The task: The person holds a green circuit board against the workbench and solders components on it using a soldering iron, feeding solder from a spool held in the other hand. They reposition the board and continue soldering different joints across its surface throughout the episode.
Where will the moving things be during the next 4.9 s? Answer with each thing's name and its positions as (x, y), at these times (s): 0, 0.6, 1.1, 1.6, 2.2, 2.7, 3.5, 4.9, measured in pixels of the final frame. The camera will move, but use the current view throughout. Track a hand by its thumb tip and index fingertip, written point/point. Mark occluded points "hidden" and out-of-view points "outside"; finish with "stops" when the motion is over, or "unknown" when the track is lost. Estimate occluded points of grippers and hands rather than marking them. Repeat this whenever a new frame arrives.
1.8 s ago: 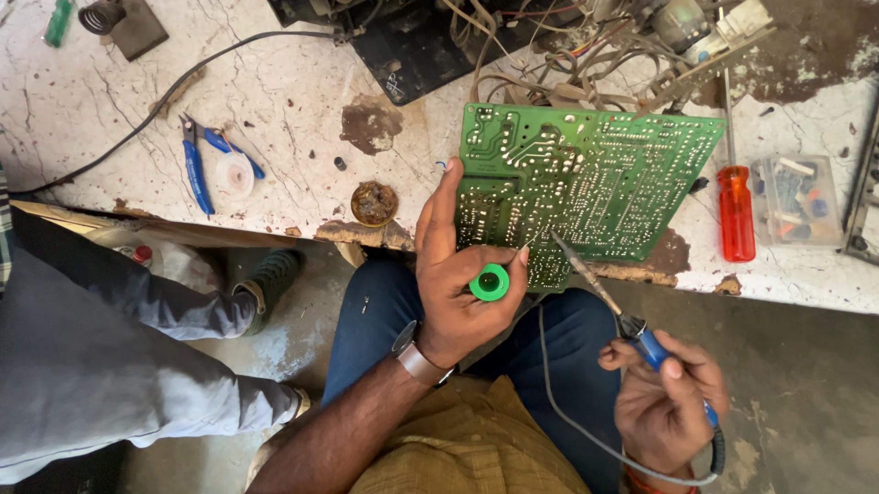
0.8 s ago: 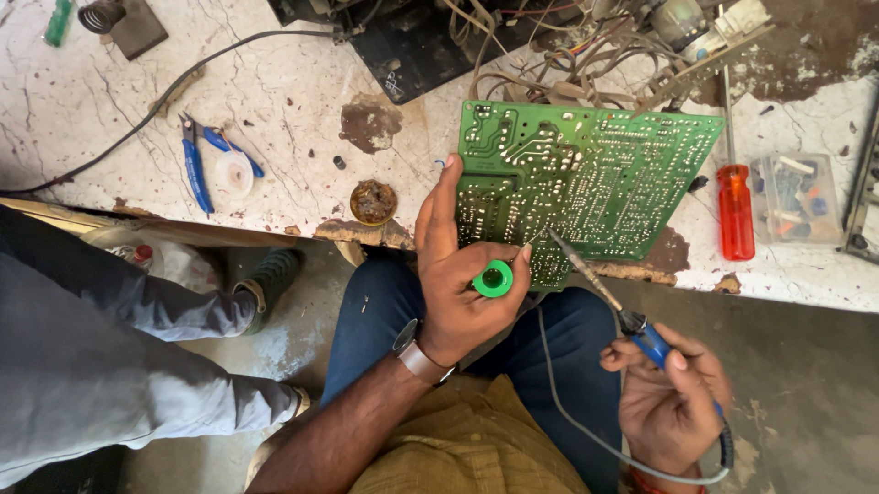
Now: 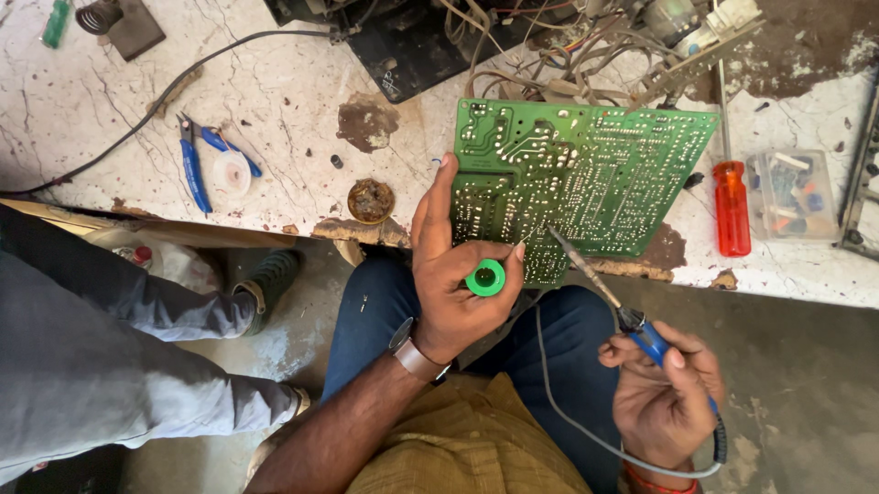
green circuit board: (570, 185) (569, 186) (569, 184) (569, 185) (570, 184) (568, 187) (533, 190) (562, 188)
blue soldering iron: (636, 327) (633, 329) (633, 328) (632, 330) (632, 328) (640, 334) (783, 367) (607, 283)
green solder spool: (485, 277) (484, 278) (484, 278) (484, 278) (483, 276) (480, 278) (455, 283) (462, 270)
left hand: (516, 252)/(507, 251) (518, 253)/(506, 250) (516, 251)/(507, 250) (515, 253)/(505, 249) (514, 253)/(506, 249) (512, 254)/(505, 250) (491, 257)/(484, 255) (505, 253)/(496, 254)
right hand: (680, 359)/(656, 330) (673, 363)/(653, 332) (672, 362)/(653, 333) (670, 366)/(653, 337) (673, 364)/(652, 334) (692, 361)/(662, 337) (819, 409)/(807, 378) (533, 291)/(577, 307)

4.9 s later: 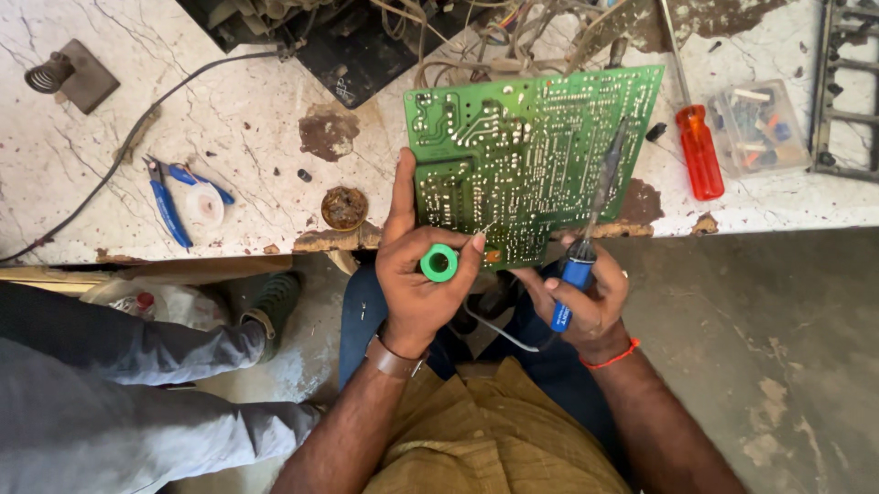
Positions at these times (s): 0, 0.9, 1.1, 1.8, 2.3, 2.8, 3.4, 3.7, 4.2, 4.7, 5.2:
green circuit board: (522, 165) (523, 148) (523, 147) (533, 151) (545, 147) (553, 148) (560, 146) (559, 147) (557, 146) (550, 149) (542, 154)
blue soldering iron: (584, 250) (598, 261) (597, 261) (592, 235) (646, 298) (644, 290) (648, 288) (649, 286) (674, 283) (674, 288) (662, 292)
green solder spool: (438, 262) (416, 252) (415, 257) (452, 295) (460, 298) (467, 298) (469, 299) (467, 299) (467, 298) (464, 300) (459, 304)
left hand: (477, 238)/(468, 241) (463, 223)/(453, 227) (460, 221)/(448, 234) (492, 267)/(462, 257) (501, 270)/(467, 261) (505, 268)/(466, 272) (508, 270)/(471, 266) (508, 270)/(473, 266) (507, 270)/(468, 269) (504, 271)/(469, 266) (499, 277)/(465, 273)
right hand: (515, 270)/(557, 278) (512, 283)/(571, 300) (513, 284)/(570, 297) (523, 267)/(570, 272) (690, 337)/(676, 308) (689, 321)/(667, 298) (694, 318)/(672, 296) (697, 317)/(671, 297) (734, 316)/(696, 303) (731, 326)/(698, 308) (715, 331)/(690, 307)

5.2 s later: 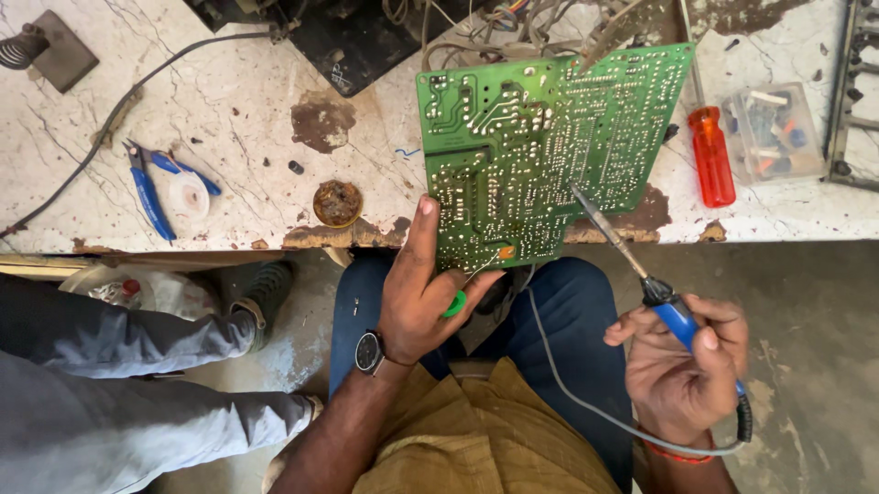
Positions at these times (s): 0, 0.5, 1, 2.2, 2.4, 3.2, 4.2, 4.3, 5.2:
blue soldering iron: (661, 296) (661, 313) (601, 331) (622, 309) (622, 308) (619, 311) (649, 314) (645, 312) (626, 316)
green solder spool: (453, 303) (465, 376) (496, 379) (464, 268) (465, 267) (469, 266) (438, 290) (432, 299) (441, 301)
left hand: (495, 277)/(460, 272) (517, 352)/(466, 356) (543, 391)/(522, 384) (496, 238)/(487, 232) (496, 239)/(487, 232) (502, 236)/(493, 230) (472, 250)/(463, 247) (467, 262)/(455, 258) (473, 269)/(464, 264)
right hand: (713, 338)/(688, 312) (697, 408)/(674, 361) (565, 381)/(607, 377) (656, 344)/(648, 316) (656, 345)/(647, 317) (650, 345)/(643, 317) (693, 349)/(677, 329) (690, 350)/(675, 332) (666, 348)/(654, 329)

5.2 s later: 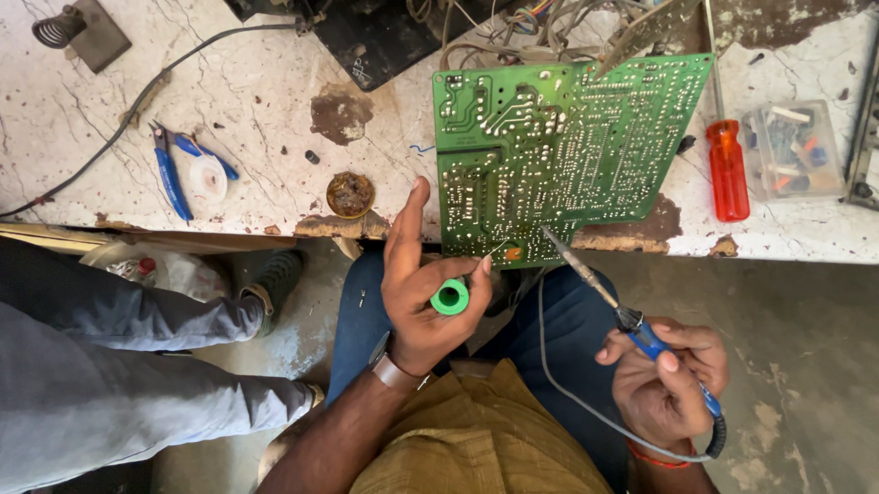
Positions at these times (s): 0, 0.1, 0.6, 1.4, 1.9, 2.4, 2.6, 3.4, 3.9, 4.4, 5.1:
blue soldering iron: (633, 324) (634, 323) (644, 321) (631, 322) (623, 321) (619, 322) (617, 320) (617, 319) (647, 318) (688, 286) (723, 249)
green solder spool: (449, 296) (452, 295) (452, 294) (450, 294) (449, 296) (447, 295) (446, 296) (445, 292) (451, 275) (505, 204) (520, 203)
left hand: (483, 267)/(475, 261) (486, 266)/(477, 261) (486, 264)/(475, 259) (484, 263)/(473, 256) (484, 264)/(474, 259) (481, 266)/(473, 260) (481, 266)/(474, 257) (481, 263)/(470, 258) (486, 239)/(471, 231) (536, 174)/(526, 167) (549, 171)/(540, 171)
right hand: (672, 359)/(662, 339) (675, 359)/(666, 337) (682, 361)/(673, 342) (668, 358)/(659, 336) (660, 356)/(651, 334) (656, 357)/(649, 332) (656, 356)/(647, 333) (657, 356)/(645, 330) (682, 362)/(676, 328) (721, 333)/(721, 298) (769, 291)/(754, 257)

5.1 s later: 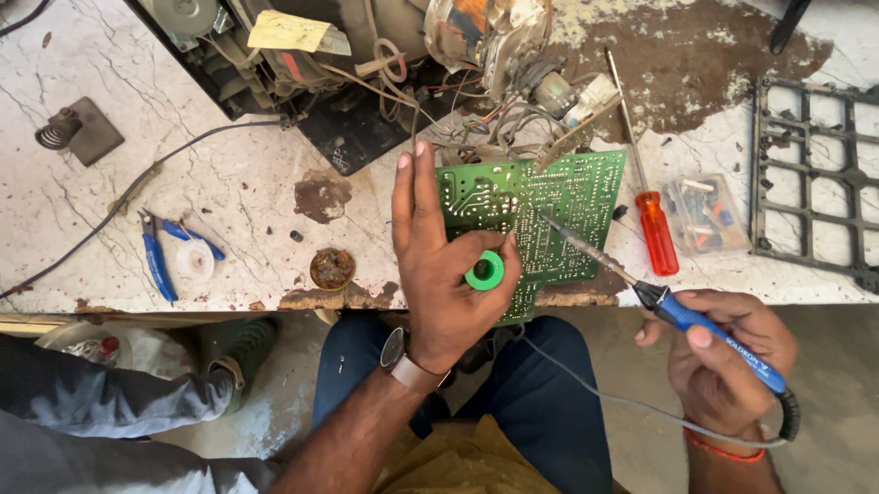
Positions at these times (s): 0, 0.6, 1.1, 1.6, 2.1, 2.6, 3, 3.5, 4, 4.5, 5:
blue soldering iron: (661, 301) (657, 300) (668, 300) (671, 301) (673, 293) (664, 297) (643, 302) (633, 285) (680, 298) (660, 326) (633, 319)
green solder spool: (483, 270) (487, 269) (489, 267) (491, 267) (491, 267) (492, 262) (484, 262) (476, 256) (469, 267) (457, 272) (471, 261)
left hand: (507, 242)/(499, 242) (509, 242)/(501, 243) (509, 240)/(503, 241) (511, 239)/(503, 243) (511, 240)/(505, 240) (513, 235)/(504, 239) (506, 236)/(495, 236) (500, 234)/(492, 230) (497, 242)/(489, 235) (486, 246)/(479, 240) (497, 238)/(491, 233)
right hand: (703, 336)/(687, 306) (696, 332)/(681, 305) (691, 335)/(682, 299) (686, 329)/(679, 293) (689, 314)/(676, 280) (680, 323)/(670, 288) (647, 330)/(646, 297) (635, 314)/(635, 279) (704, 333)/(700, 299) (709, 371)/(683, 338) (673, 356)/(654, 319)

